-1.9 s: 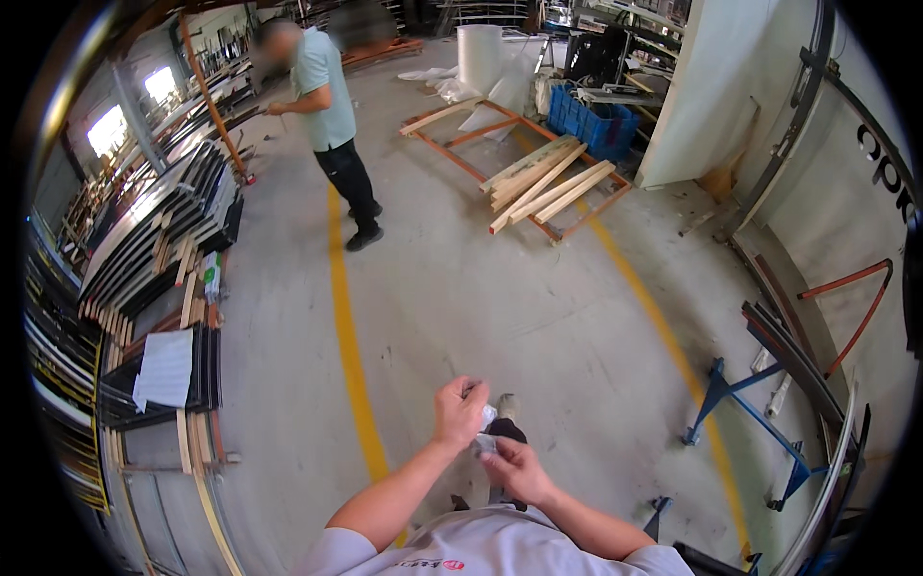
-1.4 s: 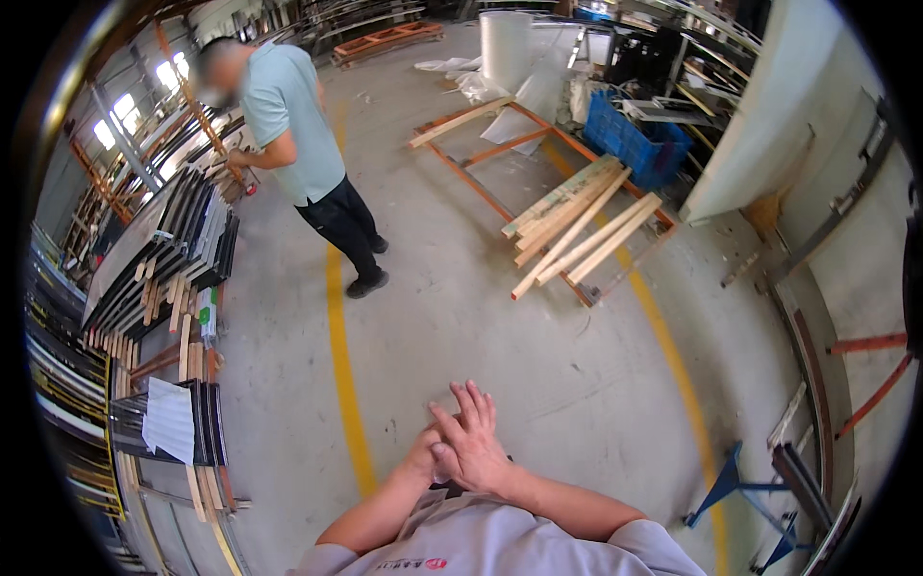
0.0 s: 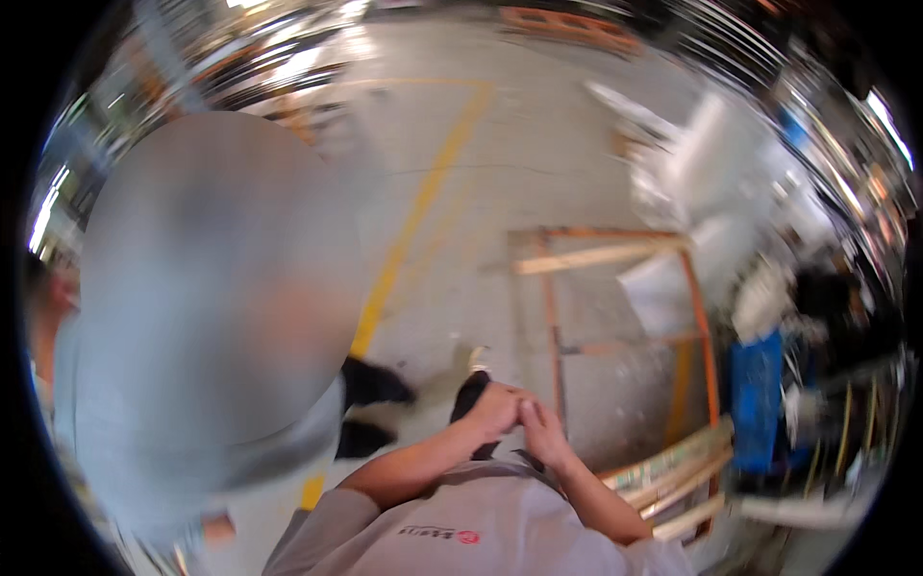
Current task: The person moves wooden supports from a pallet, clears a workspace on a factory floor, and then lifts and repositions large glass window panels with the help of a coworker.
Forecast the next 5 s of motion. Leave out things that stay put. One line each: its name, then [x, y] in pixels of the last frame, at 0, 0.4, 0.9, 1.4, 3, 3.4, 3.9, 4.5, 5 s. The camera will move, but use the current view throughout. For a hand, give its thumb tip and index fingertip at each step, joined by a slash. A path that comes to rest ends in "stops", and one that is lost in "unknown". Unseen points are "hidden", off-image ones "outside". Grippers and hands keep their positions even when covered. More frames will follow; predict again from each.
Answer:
crumpled clear plastic wrap: hidden [541, 296] [513, 224] hidden hidden hidden [578, 465] [537, 494] [529, 489]
knotty wooden plank: [598, 256] [598, 256] [598, 256] [638, 257] [629, 247] stops
left hand: [531, 399]/[538, 406] [557, 285]/[549, 290] [517, 220]/[512, 223] [514, 216]/[515, 212] [595, 307]/[591, 309] [619, 448]/[613, 445] [592, 462]/[588, 461] [547, 492]/[543, 488] [540, 485]/[535, 482]
right hand: [526, 405]/[513, 401] [600, 296]/[589, 302] [589, 249]/[584, 255] [568, 260]/[572, 276] [534, 435]/[521, 439] [497, 506]/[485, 508] [539, 561]/[527, 562] [536, 551]/[532, 561] [533, 555]/[530, 569]

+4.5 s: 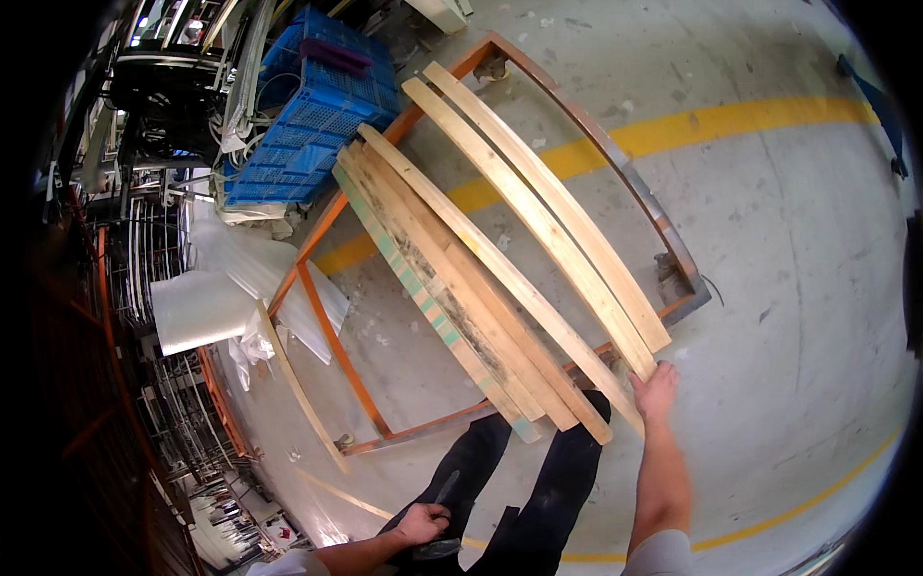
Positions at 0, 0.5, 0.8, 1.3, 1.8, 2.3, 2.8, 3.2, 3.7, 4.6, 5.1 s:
crumpled clear plastic wrap: [437, 549] [441, 548] [436, 547] [441, 543] [439, 542] [437, 541] [435, 540] [457, 472] [448, 461] [431, 441] [517, 336]
pale wooden plank: [541, 223] [547, 218] [539, 210] [540, 206] [540, 206] [542, 198] [573, 188] [564, 194] stops
pale wooden plank: [562, 199] [562, 199] [561, 198] [544, 163] [454, 273] [460, 281] [460, 281] [460, 281] [460, 281] hidden hidden
long wooden plank with red end: [502, 272] [502, 272] [502, 272] [502, 272] [502, 272] [502, 272] [502, 272] [498, 256] [482, 285] [493, 307] [493, 307]
left hand: [445, 521]/[449, 518] [445, 523]/[451, 521] [446, 522]/[451, 519] [449, 521]/[454, 517] [439, 514]/[447, 509] [431, 510]/[440, 506] [445, 516]/[450, 513] [460, 450]/[469, 449] [448, 441]/[455, 438] [413, 410]/[427, 397] [405, 308]/[426, 316]
right hand: [629, 381]/[654, 368] [639, 378]/[668, 371] [642, 355]/[683, 340] [627, 288]/[654, 286] [535, 394]/[562, 383] [602, 304]/[632, 285] [635, 305]/[655, 290] [541, 323]/[563, 316] [523, 375]/[547, 363] [402, 437]/[422, 429] [516, 318]/[526, 313]

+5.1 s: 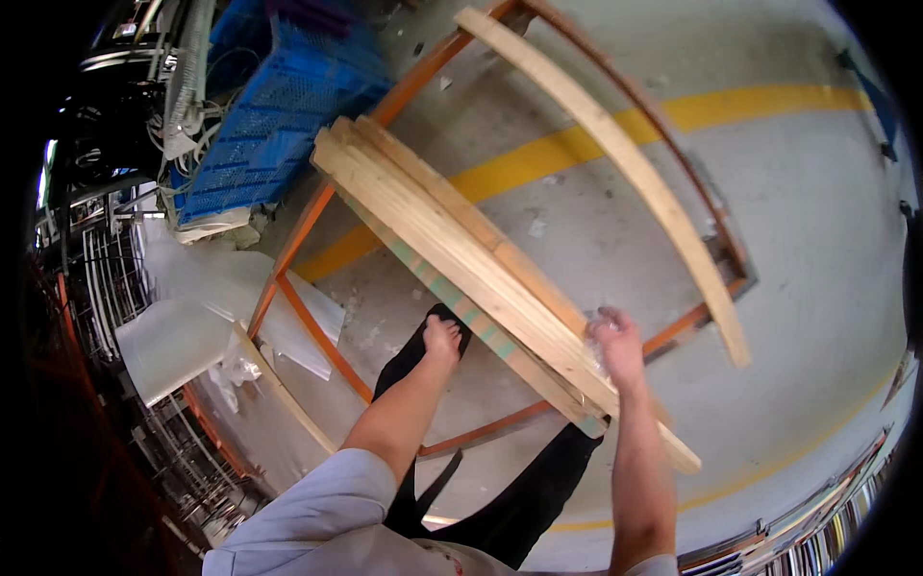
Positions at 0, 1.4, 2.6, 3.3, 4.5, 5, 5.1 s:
crumpled clear plastic wrap: [597, 340] hidden [488, 378] [495, 387] outside hidden hidden
bundle of wooden planks: [476, 274] [443, 290] [452, 313] [427, 307] [620, 516] hidden hidden
left hand: [430, 317]/[454, 321] [446, 314]/[468, 309] [432, 324]/[454, 319] [429, 338]/[453, 337] [545, 552]/[575, 545] unknown
right hand: [596, 322]/[599, 312] [479, 345]/[510, 317] [466, 358]/[491, 311] [468, 364]/[486, 316] outside/[625, 571] unknown

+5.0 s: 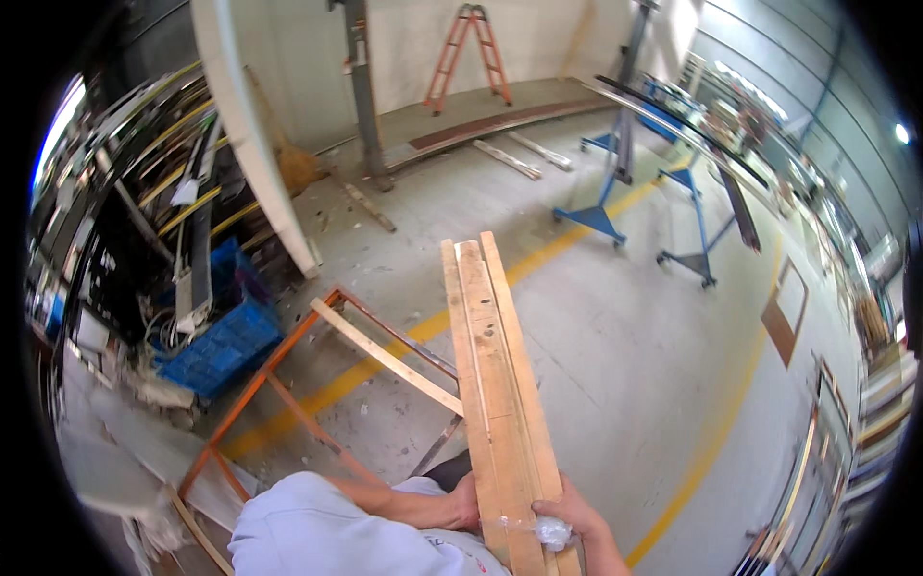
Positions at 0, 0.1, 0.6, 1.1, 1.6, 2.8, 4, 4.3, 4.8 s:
crumpled clear plastic wrap: [552, 533] [574, 509] [649, 341] [595, 227] hidden [385, 130] [316, 149] [309, 134] [299, 132]
bundle of wooden planks: [508, 439] [517, 424] [569, 310] [510, 236] [426, 195] [385, 148] [348, 137] [331, 122] [320, 126]
left hand: [500, 466]/[529, 476] [518, 452]/[546, 459] [583, 338]/[602, 333] [551, 261]/[558, 252] [477, 202]/[481, 193] [388, 166]/[388, 158] [311, 160]/[316, 163] [318, 139]/[315, 141] [310, 130]/[313, 132]
right hand: [529, 507]/[544, 473] [552, 485]/[555, 454] [624, 333]/[612, 324] [577, 230]/[573, 235] [484, 163]/[479, 172] [375, 143]/[385, 146] [315, 145]/[321, 152] [308, 130]/[315, 136] [299, 132]/[307, 133]

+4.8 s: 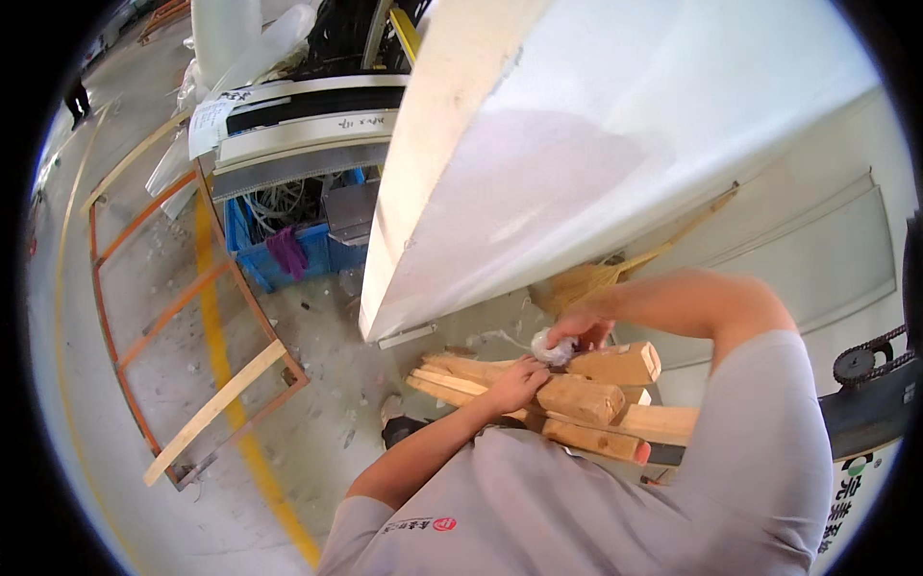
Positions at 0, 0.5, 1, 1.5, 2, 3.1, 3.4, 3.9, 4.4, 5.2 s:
crumpled clear plastic wrap: [552, 346] [571, 352] [598, 360] [533, 324] [538, 308] hidden hidden [524, 278] [563, 320] outside
bundle of wooden planks: [555, 399] [570, 327] [514, 290] [505, 272] [506, 284] [511, 267] [510, 274] [495, 275] [487, 279] [487, 279]
left hand: [546, 377]/[548, 379] [501, 308]/[508, 306] [461, 283]/[463, 278] [447, 298]/[455, 284] [475, 289]/[480, 277] [484, 279]/[459, 253] [477, 288]/[453, 266] [466, 347]/[430, 341] [477, 414]/[452, 412] outside/[289, 559]
right hand: [546, 349]/[551, 363] [491, 290]/[504, 277] [607, 384]/[591, 346] [530, 335]/[532, 296] [533, 318]/[532, 276] [533, 302]/[533, 267] [539, 292]/[534, 262] [529, 286]/[516, 254] [570, 324]/[558, 314] outside

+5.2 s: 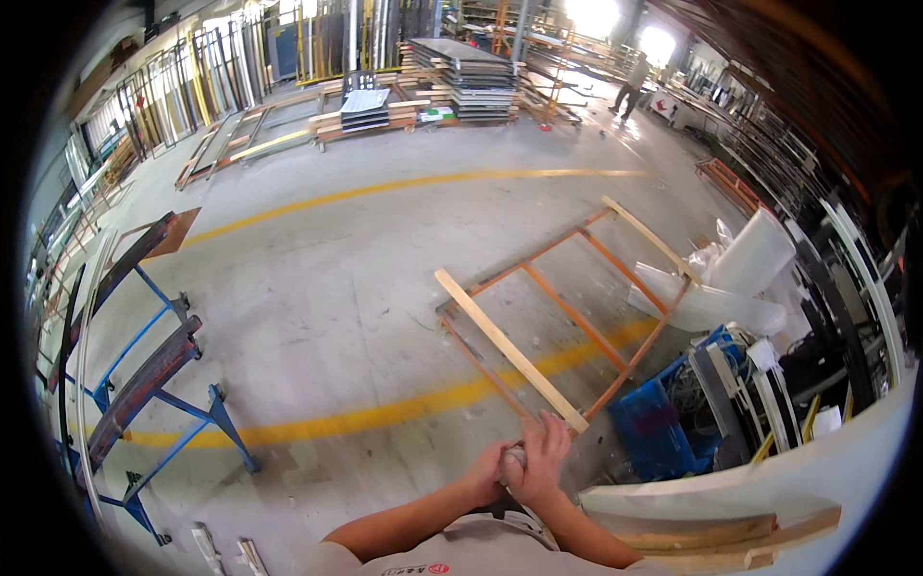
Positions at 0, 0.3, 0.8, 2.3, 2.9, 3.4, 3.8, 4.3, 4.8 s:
crumpled clear plastic wrap: [513, 459] hidden hidden hidden [458, 80] [456, 73] [464, 76] [467, 68] [467, 62]
left hand: [513, 441]/[534, 447] [425, 348]/[431, 360] [394, 224]/[391, 226] [451, 89]/[460, 90] [456, 81]/[457, 83] [451, 72]/[454, 72] [449, 75]/[451, 76] [455, 73]/[456, 73] [459, 63]/[463, 65]
right hand: [508, 458]/[531, 426] [423, 361]/[431, 333] [392, 211]/[372, 230] [452, 89]/[453, 85] [459, 77]/[462, 75] [458, 72]/[456, 72] [463, 73]/[463, 75] [465, 66]/[465, 70] [466, 61]/[465, 63]

